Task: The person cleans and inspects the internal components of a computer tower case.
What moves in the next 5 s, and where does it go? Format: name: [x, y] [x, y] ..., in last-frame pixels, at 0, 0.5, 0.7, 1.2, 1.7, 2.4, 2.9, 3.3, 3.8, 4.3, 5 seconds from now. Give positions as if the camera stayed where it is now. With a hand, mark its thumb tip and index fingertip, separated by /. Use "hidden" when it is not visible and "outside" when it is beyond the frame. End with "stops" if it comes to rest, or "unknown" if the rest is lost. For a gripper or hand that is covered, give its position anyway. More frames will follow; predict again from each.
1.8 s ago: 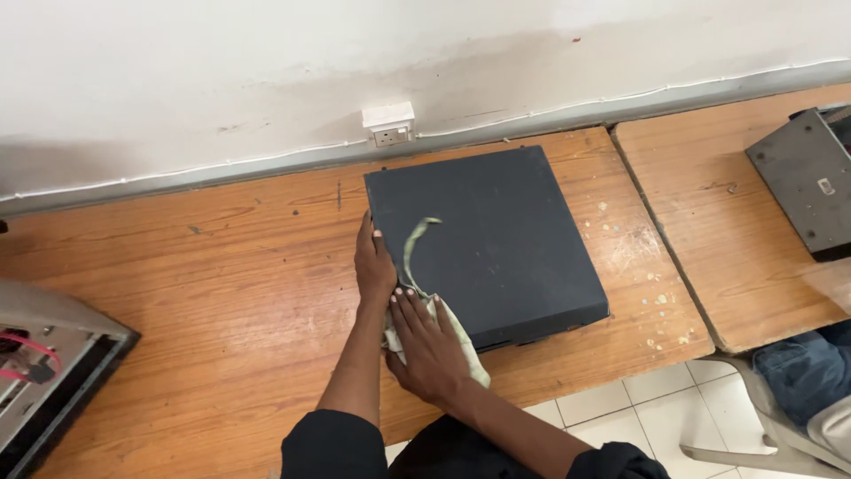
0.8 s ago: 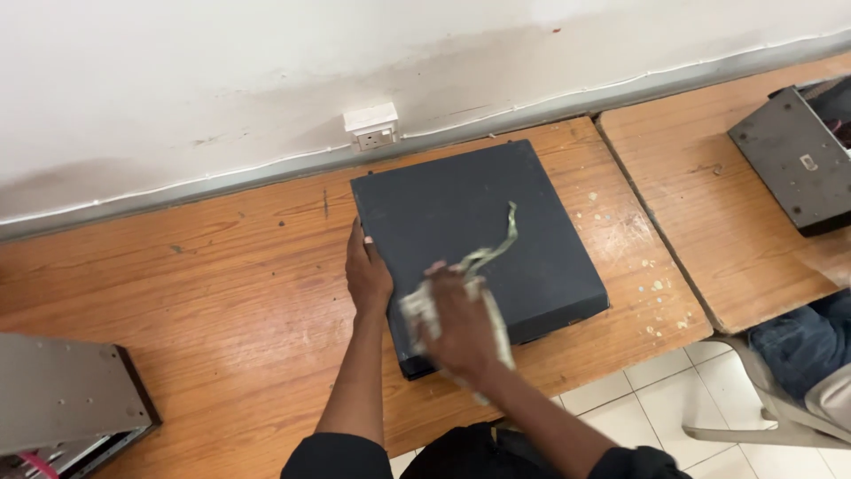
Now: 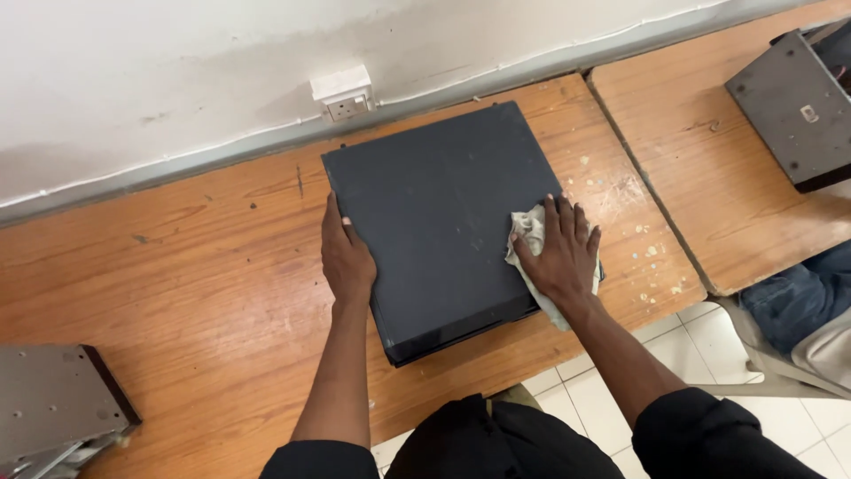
black computer tower case: [455, 229] [455, 229] [455, 229] [455, 229] [455, 229] [455, 229] [455, 229] [455, 229] [468, 259] [470, 268] [486, 275]
pale cleaning rag: [548, 255] [539, 235] [534, 219] [512, 174] [465, 155] [462, 253] [523, 243] [515, 198] [503, 160] [508, 171] [539, 168]
left hand: [344, 222]/[331, 196] [372, 211]/[357, 199] [375, 211]/[362, 185] [374, 217]/[363, 188] [373, 216]/[362, 187] [370, 217]/[361, 190] [363, 224]/[352, 197] [367, 213]/[342, 195] [348, 184]/[339, 190] [345, 186]/[345, 191] [346, 180]/[347, 175]
right hand: [516, 237]/[552, 198] [503, 217]/[530, 174] [499, 202]/[523, 162] [477, 158]/[497, 120] [430, 134]/[444, 92] [427, 242]/[443, 197] [493, 224]/[516, 185] [486, 184]/[502, 146] [488, 125]/[501, 132] [494, 128]/[506, 143] [538, 118]/[549, 141]

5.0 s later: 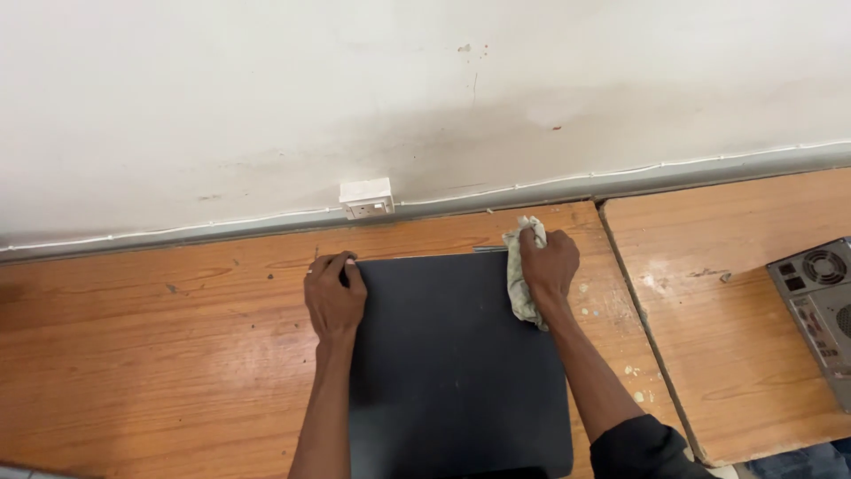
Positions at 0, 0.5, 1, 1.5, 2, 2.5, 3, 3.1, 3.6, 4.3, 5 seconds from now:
black computer tower case: [452, 366] [446, 364] [460, 376] [449, 377] [491, 347] [504, 326] [438, 267] [438, 260] [454, 285] [468, 341] [465, 368]
pale cleaning rag: [525, 270] [564, 307] [600, 355] [582, 334] [641, 402] [607, 424] [567, 248] [568, 228] [539, 182] [549, 286] [548, 406]
left hand: [348, 262]/[350, 255] [330, 278]/[326, 286] [396, 254]/[384, 246] [344, 318]/[333, 300] [407, 250]/[399, 250] [445, 212]/[426, 230] [337, 200]/[331, 225] [338, 201]/[331, 229] [348, 215]/[339, 236] [443, 297]/[405, 320] [472, 456]/[431, 440]
right hand: [527, 227]/[538, 247] [568, 260]/[579, 280] [617, 311]/[620, 325] [593, 298]/[594, 308] [665, 377]/[653, 376] [631, 406]/[638, 395] [578, 231]/[579, 224] [577, 203]/[579, 205] [536, 143]/[542, 148] [523, 264]/[553, 282] [534, 398]/[558, 411]

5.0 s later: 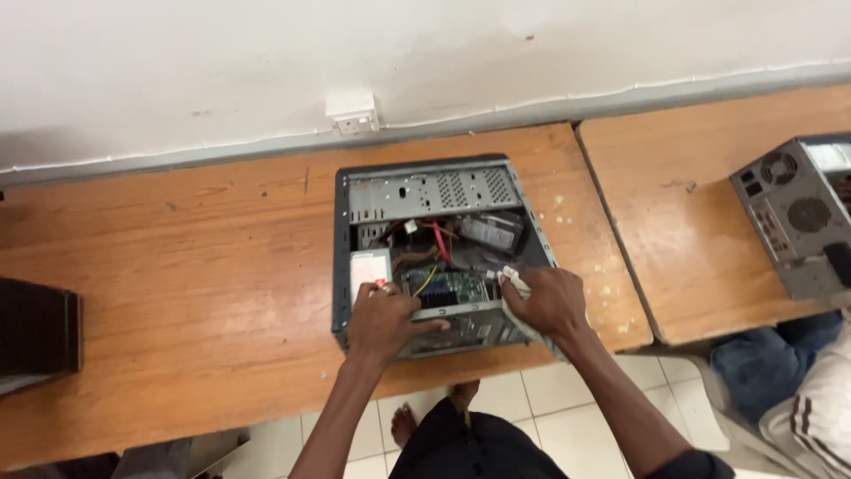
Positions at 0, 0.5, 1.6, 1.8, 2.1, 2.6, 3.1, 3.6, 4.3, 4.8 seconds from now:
black computer tower case: [441, 259] [436, 267] [435, 253] [439, 250] [447, 242] stops
pale cleaning rag: [519, 303] [509, 328] [503, 295] [484, 296] [498, 291] [498, 291] [481, 305] [491, 276] [443, 187] [455, 202]
left hand: [445, 330]/[408, 319] [441, 348]/[416, 339] [433, 304]/[423, 310] [417, 274]/[410, 275] [413, 251]/[405, 254] [410, 252]/[401, 260] [411, 260]/[402, 265] [412, 258]/[403, 266] [364, 207]/[352, 186] [360, 206]/[340, 192]
right hand: [503, 282]/[525, 297] [492, 309]/[510, 319] [485, 270]/[503, 280] [462, 264]/[469, 227] [460, 372]/[451, 375] unknown

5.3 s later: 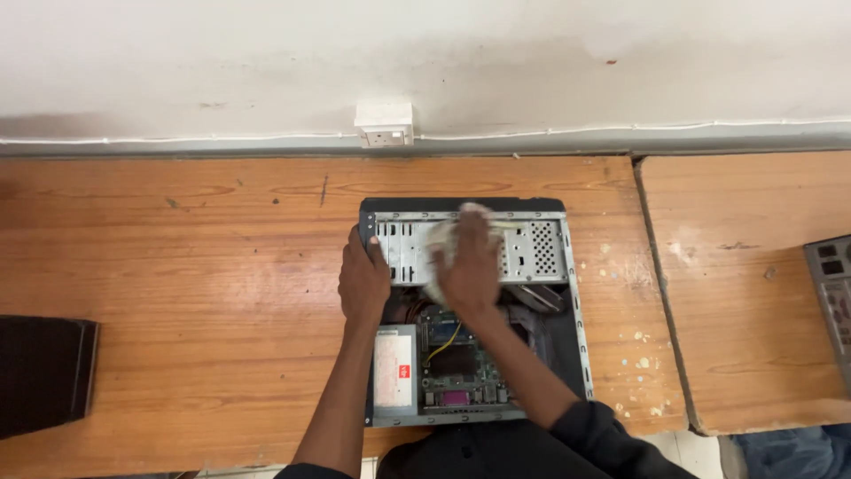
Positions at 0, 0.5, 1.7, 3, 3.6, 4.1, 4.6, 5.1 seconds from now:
pale cleaning rag: [460, 255] [478, 261] [531, 227] [539, 241] [545, 368] [538, 243] [443, 272] [519, 242]
left hand: [375, 241]/[356, 226] [373, 244]/[357, 231] [373, 239]/[355, 229] [376, 241]/[357, 234] [374, 242]/[353, 233] [375, 241]/[355, 232] [392, 253]/[379, 227] [400, 267]/[382, 242]
right hand: [438, 244]/[465, 212] [476, 256]/[473, 223] [529, 239]/[535, 209] [543, 264]/[527, 232] [542, 373]/[535, 359] [539, 243]/[554, 221] [459, 284]/[442, 257] [519, 262]/[519, 231]

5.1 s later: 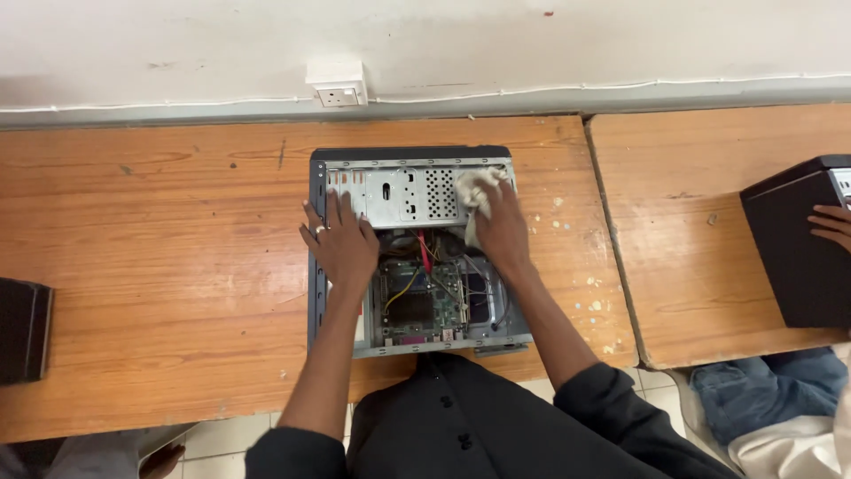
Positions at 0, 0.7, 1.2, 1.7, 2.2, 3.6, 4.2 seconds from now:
pale cleaning rag: [479, 194] [466, 312] [488, 178] stops
bundle of colored computer cables: [410, 247] [417, 260] [423, 248] [423, 250] [436, 259] [434, 258] [430, 253]
left hand: [365, 221]/[347, 197] [431, 280]/[422, 266] [433, 264]/[426, 249] [441, 264]/[430, 258] [451, 281]/[445, 258] [457, 294]/[453, 278] [446, 280]/[444, 274]
right hand: [479, 213]/[478, 182] [479, 316]/[466, 304] [498, 182]/[517, 161] [529, 196]/[538, 184] [464, 289]/[469, 284] [452, 271]/[451, 257] [451, 272]/[450, 258]

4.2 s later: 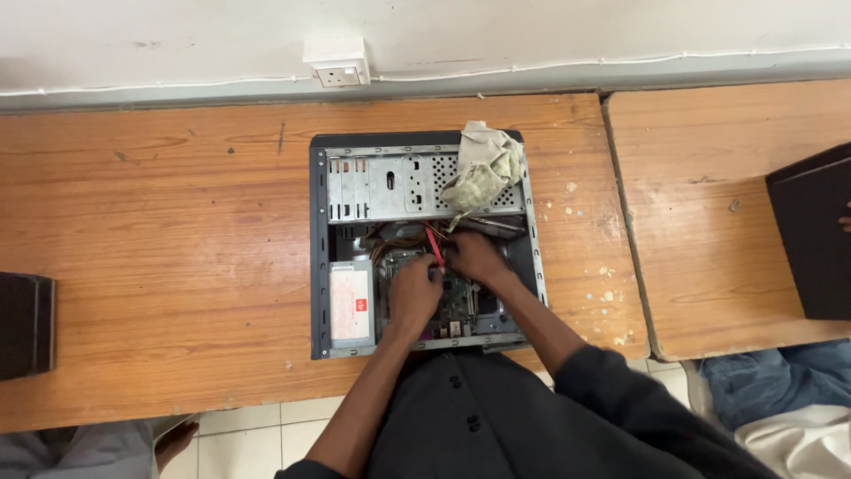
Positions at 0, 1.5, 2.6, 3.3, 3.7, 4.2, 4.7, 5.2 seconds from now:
bundle of colored computer cables: [423, 241] [404, 244] [422, 239] [422, 243] [427, 243] [435, 245] [430, 250] [428, 249]
left hand: [440, 269]/[439, 262] [371, 236]/[379, 237] [406, 249]/[394, 246] [408, 260]/[401, 251] [405, 254]/[410, 249] [398, 254]/[397, 251] stops
right hand: [446, 258]/[445, 243] [403, 276]/[396, 268] [400, 279]/[401, 271] [398, 275]/[413, 272] [400, 269]/[404, 270] [405, 268]/[407, 263] [403, 273]/[418, 277] [397, 272]/[414, 277]

